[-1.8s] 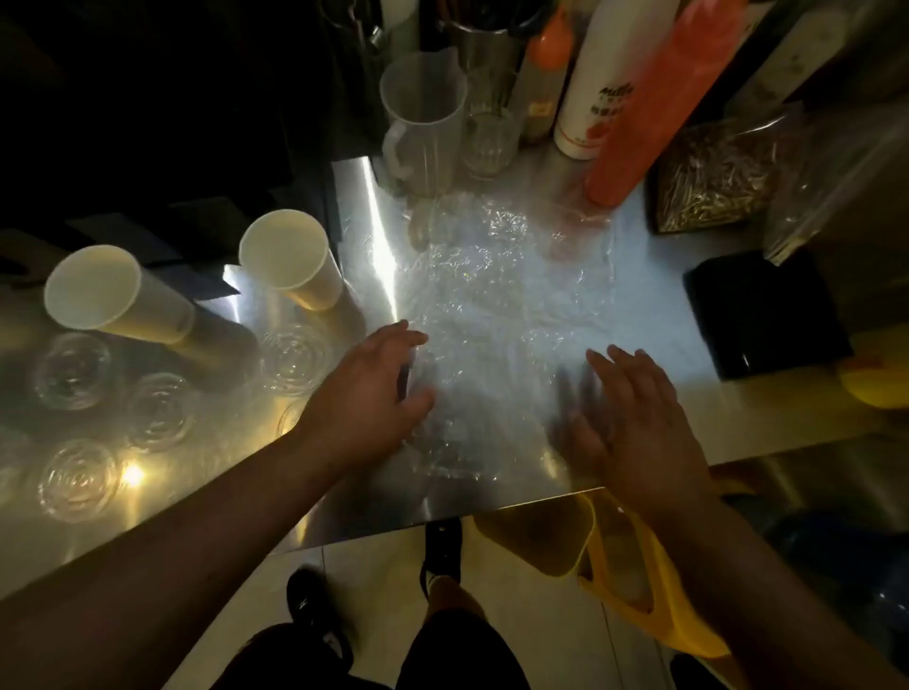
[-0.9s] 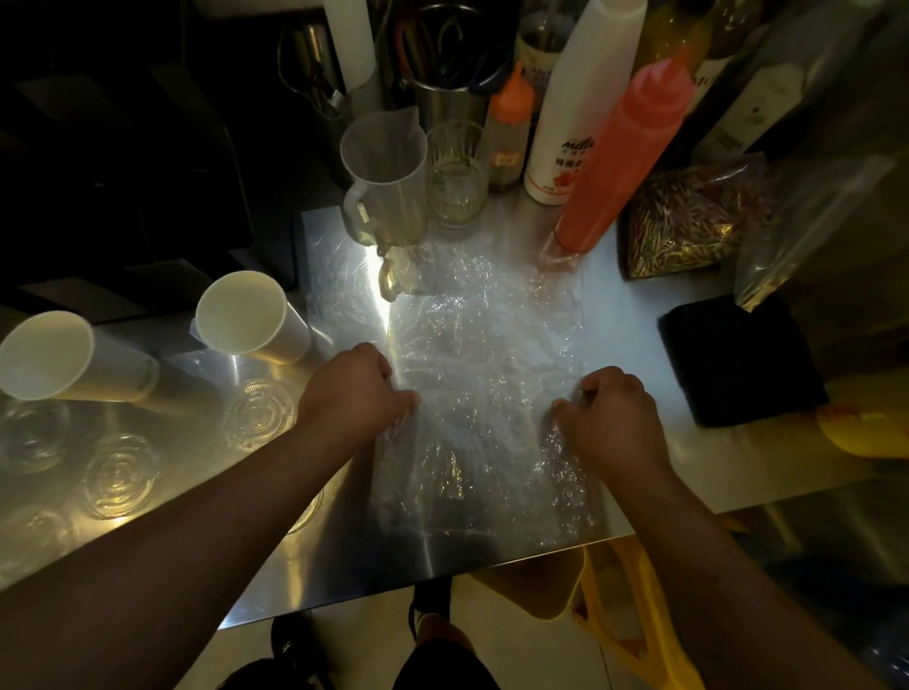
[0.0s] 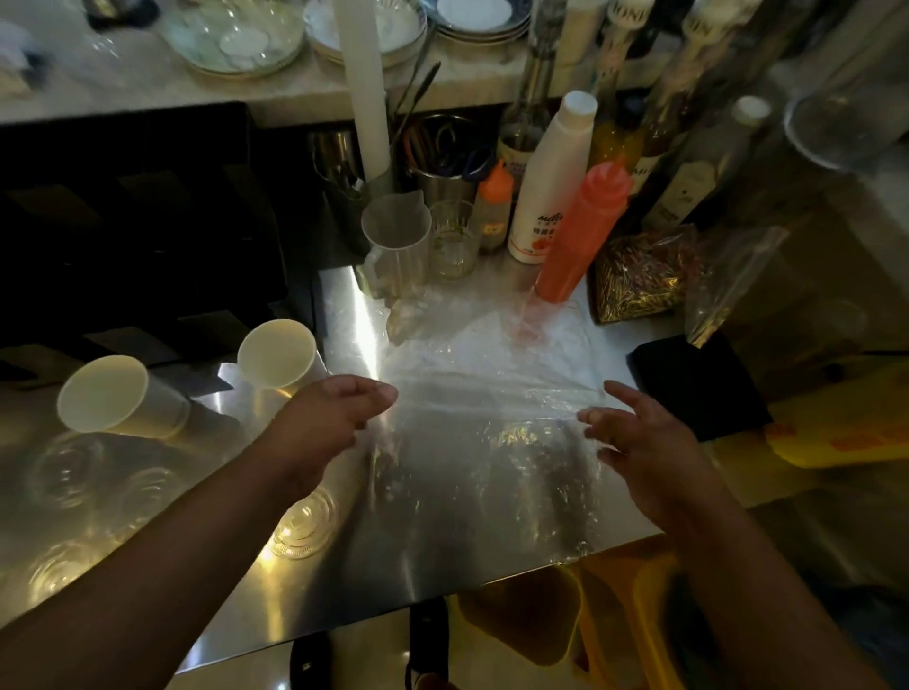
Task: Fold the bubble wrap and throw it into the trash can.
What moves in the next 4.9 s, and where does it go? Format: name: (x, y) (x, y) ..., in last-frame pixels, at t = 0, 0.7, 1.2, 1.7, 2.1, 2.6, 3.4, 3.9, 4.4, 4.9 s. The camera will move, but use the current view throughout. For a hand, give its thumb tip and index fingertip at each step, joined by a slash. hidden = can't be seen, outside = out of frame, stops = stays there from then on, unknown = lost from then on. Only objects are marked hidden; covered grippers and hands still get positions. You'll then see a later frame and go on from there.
clear bubble wrap sheet: (486, 420) (420, 410) (294, 377) (303, 468) (367, 532) (514, 638) (704, 507) (692, 582) (683, 648) (639, 655)
left hand: (390, 386)/(391, 389) (295, 405)/(301, 407) (206, 378)/(223, 393) (149, 523)/(227, 403) (274, 509)/(273, 519) (399, 563)/(414, 605) (719, 577)/(650, 495) (681, 595)/(674, 615) (656, 598)/(692, 632) (639, 606)/(689, 578)
right hand: (590, 414)/(603, 380) (524, 482)/(573, 434) (315, 500)/(342, 441) (359, 514)/(355, 492) (459, 624)/(424, 621) outside/(607, 644) outside/(775, 626) (800, 663)/(751, 622) (751, 661)/(728, 639) (695, 670)/(693, 612)

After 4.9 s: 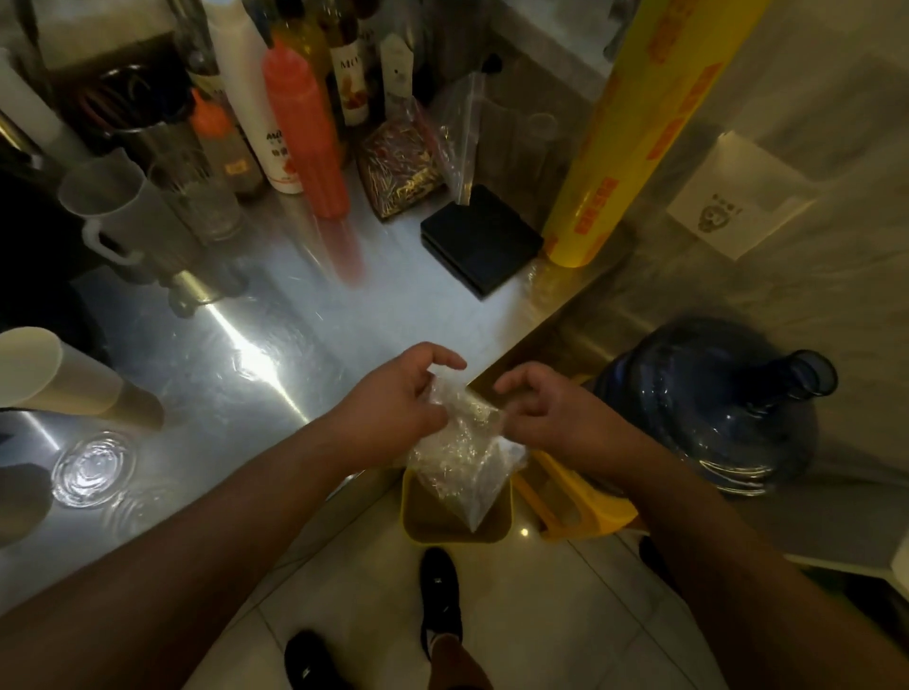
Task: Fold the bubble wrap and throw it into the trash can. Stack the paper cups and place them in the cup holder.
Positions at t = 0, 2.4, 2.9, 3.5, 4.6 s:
left hand: (446, 414)/(468, 370) (405, 399)/(397, 355) (401, 397)/(397, 355) (235, 539)/(238, 508) outside
right hand: (491, 433)/(485, 395) (447, 506)/(453, 503) (481, 480)/(484, 471) (358, 513)/(362, 489) outside

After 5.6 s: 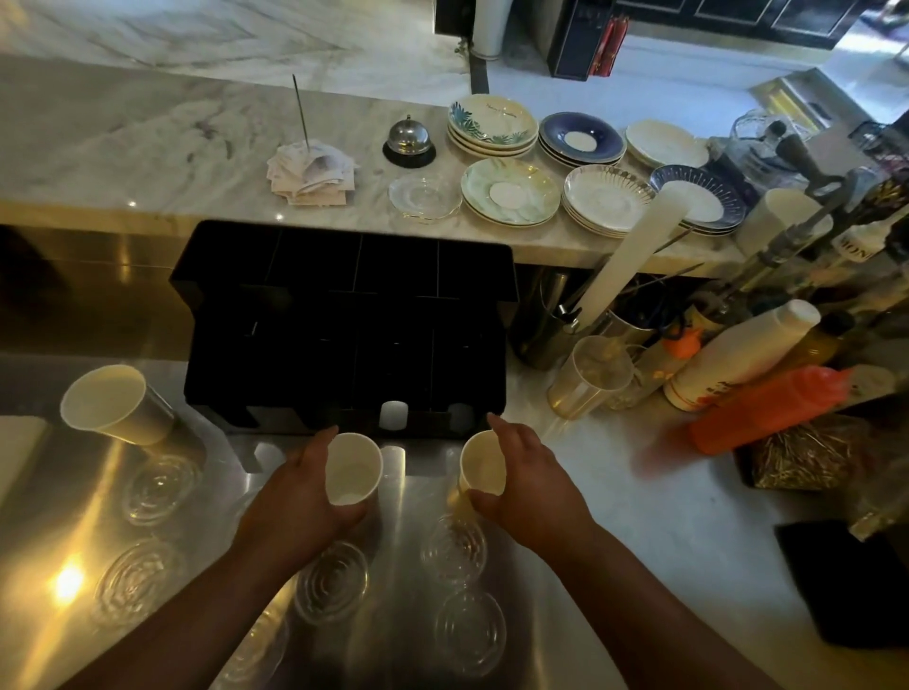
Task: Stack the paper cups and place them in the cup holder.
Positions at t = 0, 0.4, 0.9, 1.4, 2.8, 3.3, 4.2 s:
white paper cup: (483, 465) (480, 452) (407, 417) (271, 443) (63, 483) (100, 464) (204, 397)
white paper cup: (351, 471) (356, 468) (352, 460) (251, 472) (35, 509) (83, 485) (184, 420)
white paper cup: (118, 405) (118, 405) (118, 405) (118, 405) (60, 365) (64, 424) (195, 381)
left hand: (382, 487)/(344, 437) (387, 498)/(347, 432) (386, 491)/(355, 424) (274, 490)/(255, 425) (37, 518)/(1, 468) (101, 481)/(77, 441) (197, 432)/(180, 386)
right hand: (466, 492)/(493, 413) (472, 477)/(492, 400) (407, 457)/(427, 351) (194, 503)/(227, 376) (8, 399)/(40, 305) outside/(16, 349) (102, 448)/(152, 314)

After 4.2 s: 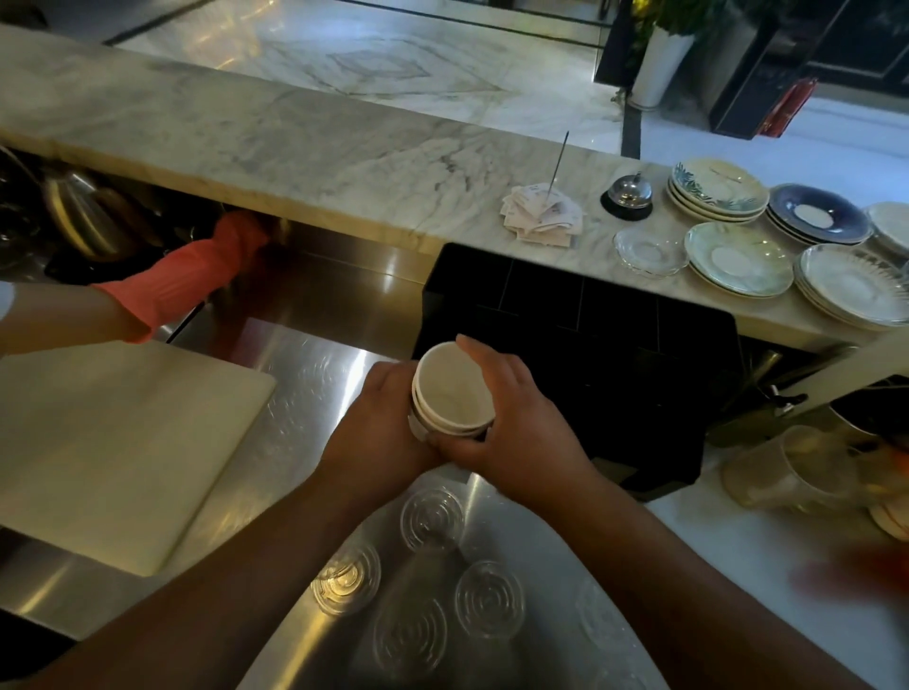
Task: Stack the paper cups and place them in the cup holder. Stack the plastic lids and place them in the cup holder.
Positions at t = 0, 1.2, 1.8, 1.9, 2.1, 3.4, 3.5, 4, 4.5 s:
white paper cup: (450, 398) (469, 267) (459, 309) (459, 311) (460, 319) stops
white paper cup: (438, 415) (463, 280) (459, 319) (457, 323) (459, 331) stops
white paper cup: (454, 384) (473, 256) (460, 300) (460, 302) stops
clear plastic lid: (354, 461) (354, 461) (354, 461) (354, 461) (354, 461) (370, 462) (363, 466) (335, 531) (344, 539)
clear plastic lid: (604, 612) (604, 612) (604, 612) (604, 612) (604, 612) (598, 597) (599, 596) (642, 617) outside
left hand: (467, 433)/(452, 388) (458, 302)/(444, 247) (458, 327)/(442, 252) (460, 331)/(440, 253) (440, 356)/(416, 272) (390, 510)/(371, 439) (388, 515)/(364, 442) (356, 584)/(340, 498) (368, 589)/(351, 509)
right hand: (426, 431)/(466, 326) (460, 285)/(481, 218) (457, 314)/(467, 256) (458, 321)/(466, 264) (466, 340)/(474, 273) (593, 643)/(611, 558) (596, 639)/(606, 557) (619, 649)/(650, 579) outside

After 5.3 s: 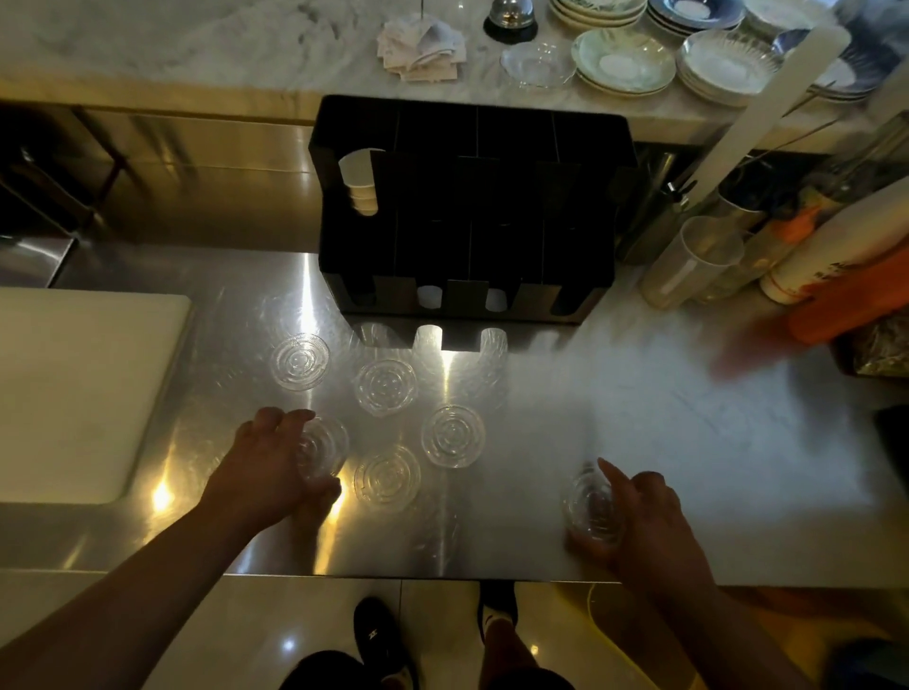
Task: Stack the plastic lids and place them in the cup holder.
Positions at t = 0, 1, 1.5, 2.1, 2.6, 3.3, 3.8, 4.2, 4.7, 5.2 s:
clear plastic lid: (318, 444) (385, 471) (401, 461) (358, 433) (313, 347) (306, 350) (308, 354) (358, 330) (450, 306) (492, 316)
clear plastic lid: (300, 361) (300, 361) (300, 361) (300, 361) (317, 359) (314, 362) (314, 367) (367, 344) (455, 320) (488, 329)
clear plastic lid: (318, 447) (384, 476) (396, 472) (354, 446) (318, 359) (317, 363) (316, 368) (365, 347) (449, 326) (483, 334)
clear plastic lid: (318, 451) (384, 477) (397, 472) (355, 446) (318, 360) (316, 363) (315, 368) (366, 346) (451, 325) (485, 333)
clear plastic lid: (386, 478) (386, 478) (399, 475) (354, 451) (320, 364) (319, 368) (318, 372) (369, 352) (453, 330) (482, 338)
clear plastic lid: (385, 384) (385, 384) (385, 384) (385, 384) (385, 384) (372, 384) (388, 387) (429, 353) (464, 316) (492, 325)
clear plastic lid: (453, 435) (453, 435) (449, 431) (441, 440) (433, 416) (375, 386) (390, 388) (432, 357) (466, 320) (491, 329)
clear plastic lid: (594, 502) (483, 441) (454, 423) (443, 428) (426, 401) (364, 371) (382, 375) (429, 342) (473, 302) (502, 312)
clear plastic lid: (594, 508) (483, 445) (452, 427) (442, 435) (430, 409) (370, 380) (387, 382) (431, 350) (468, 313) (496, 323)
left hand: (342, 495)/(310, 416) (405, 512)/(391, 433) (433, 496)/(419, 428) (377, 449)/(359, 398) (329, 367)/(327, 323) (324, 383)/(325, 335) (325, 384)/(326, 334) (384, 357)/(381, 304) (479, 332)/(474, 270) (525, 345)/(501, 267)
right hand: (568, 539)/(601, 462) (472, 482)/(480, 407) (451, 467)/(430, 396) (439, 472)/(422, 402) (420, 441)/(416, 382) (365, 417)/(359, 348) (382, 411)/(383, 350) (411, 334)/(424, 329) (479, 294)/(441, 307) (487, 303)/(453, 315)

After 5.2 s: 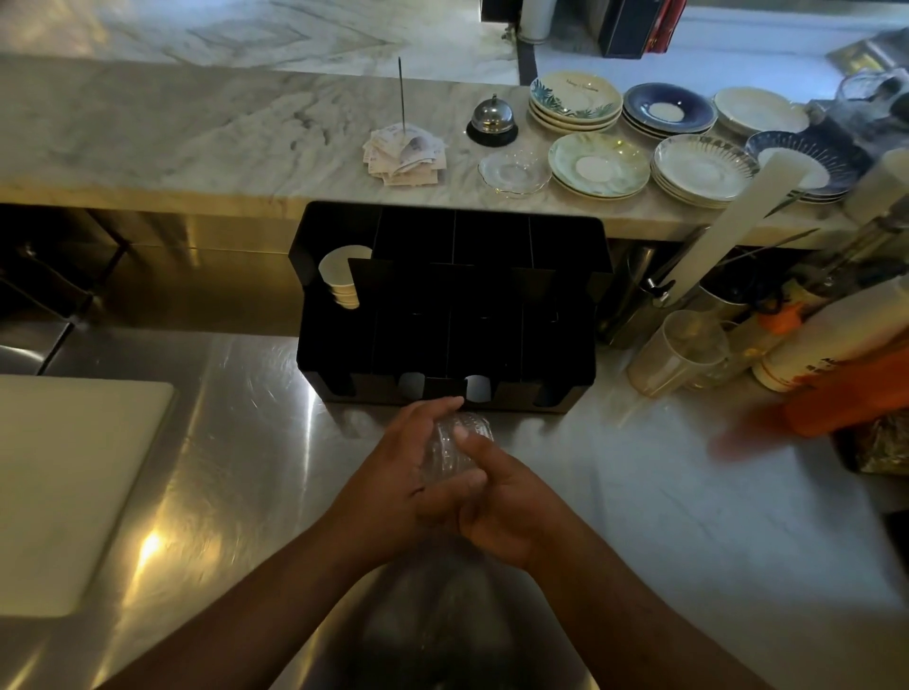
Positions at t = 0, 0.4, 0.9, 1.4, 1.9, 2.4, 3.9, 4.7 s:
clear plastic lid: (452, 448) (470, 474) (477, 477) (480, 471) (478, 471) (470, 440) (358, 394) (317, 331)
clear plastic lid: (454, 448) (474, 475) (481, 478) (485, 472) (483, 472) (474, 440) (356, 395) (314, 331)
clear plastic lid: (452, 448) (470, 474) (477, 477) (480, 471) (478, 471) (470, 440) (358, 394) (317, 331)
clear plastic lid: (453, 448) (472, 474) (479, 477) (482, 471) (480, 471) (472, 440) (359, 395) (317, 332)
clear plastic lid: (453, 448) (472, 474) (479, 477) (482, 471) (480, 471) (472, 440) (359, 395) (317, 332)
clear plastic lid: (457, 447) (473, 471) (480, 474) (483, 469) (481, 468) (474, 438) (363, 400) (322, 338)
clear plastic lid: (459, 447) (476, 472) (483, 476) (486, 470) (484, 469) (476, 438) (360, 398) (317, 335)
clear plastic lid: (462, 447) (479, 472) (486, 476) (489, 470) (487, 469) (479, 438) (360, 399) (317, 336)
clear plastic lid: (460, 447) (477, 472) (485, 476) (488, 470) (486, 469) (477, 438) (360, 399) (317, 336)
left hand: (484, 483)/(463, 394) (507, 532)/(490, 421) (512, 540)/(497, 412) (519, 530)/(494, 411) (513, 532)/(496, 416) (505, 491)/(468, 374) (373, 384)/(354, 374) (322, 325)/(324, 332)
right hand: (449, 430)/(419, 432) (460, 451)/(426, 448) (465, 447)/(438, 445) (466, 450)/(434, 450) (480, 427)/(437, 441) (447, 430)/(432, 416) (336, 447)/(361, 346) (304, 379)/(317, 296)

